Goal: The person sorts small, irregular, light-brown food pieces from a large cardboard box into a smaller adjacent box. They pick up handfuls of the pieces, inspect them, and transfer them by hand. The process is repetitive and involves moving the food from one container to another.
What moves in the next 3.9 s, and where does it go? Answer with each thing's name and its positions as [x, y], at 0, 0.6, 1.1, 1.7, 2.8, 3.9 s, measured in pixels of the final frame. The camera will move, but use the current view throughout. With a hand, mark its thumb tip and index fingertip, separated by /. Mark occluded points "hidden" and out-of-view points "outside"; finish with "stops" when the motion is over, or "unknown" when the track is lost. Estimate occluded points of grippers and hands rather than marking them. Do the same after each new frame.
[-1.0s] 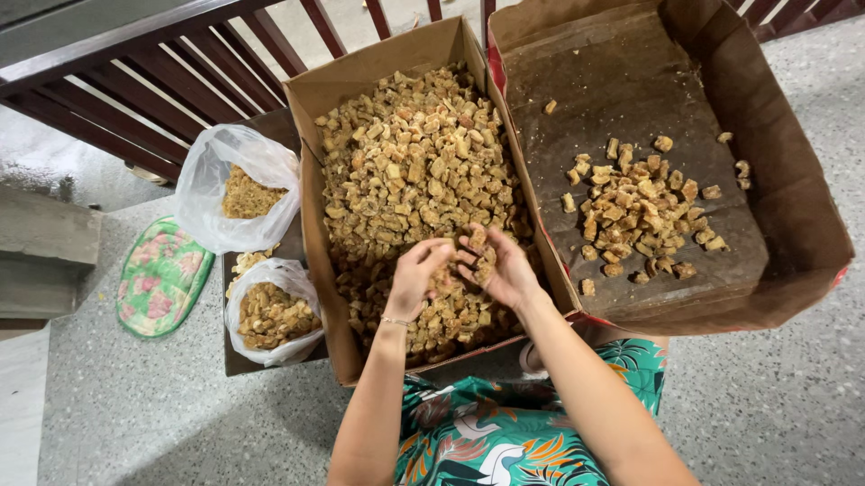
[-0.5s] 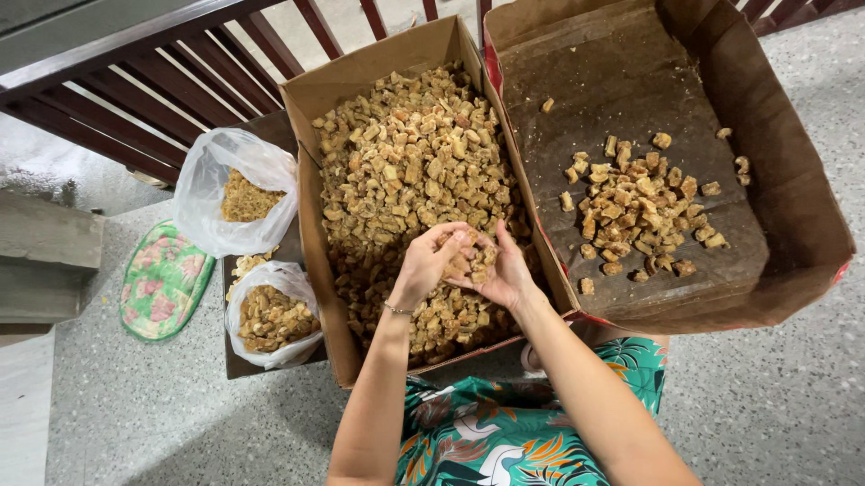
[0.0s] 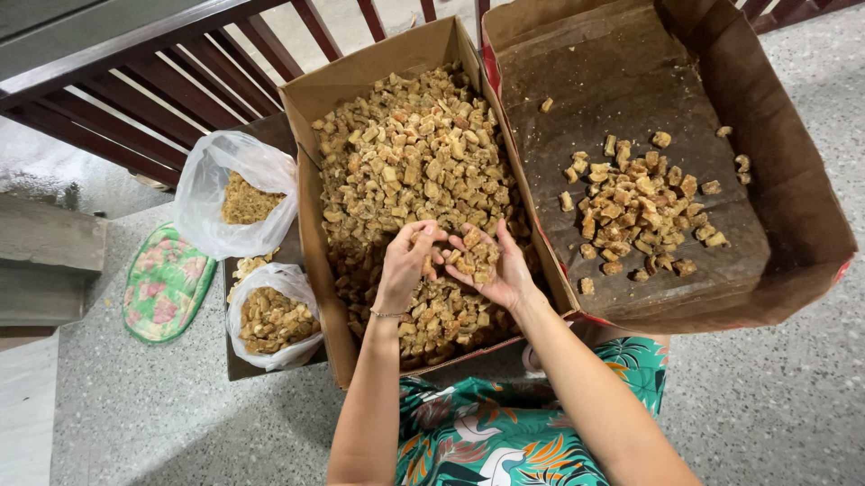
left hand: [430, 228]/[438, 224] [438, 228]/[452, 220] [426, 228]/[441, 216] [432, 228]/[466, 240] [455, 275]/[433, 244] [451, 327]/[439, 286]
right hand: [505, 219]/[463, 223] [505, 217]/[462, 220] [502, 220]/[462, 223] [499, 222]/[464, 228] [492, 226]/[475, 226] [512, 225]/[502, 224]

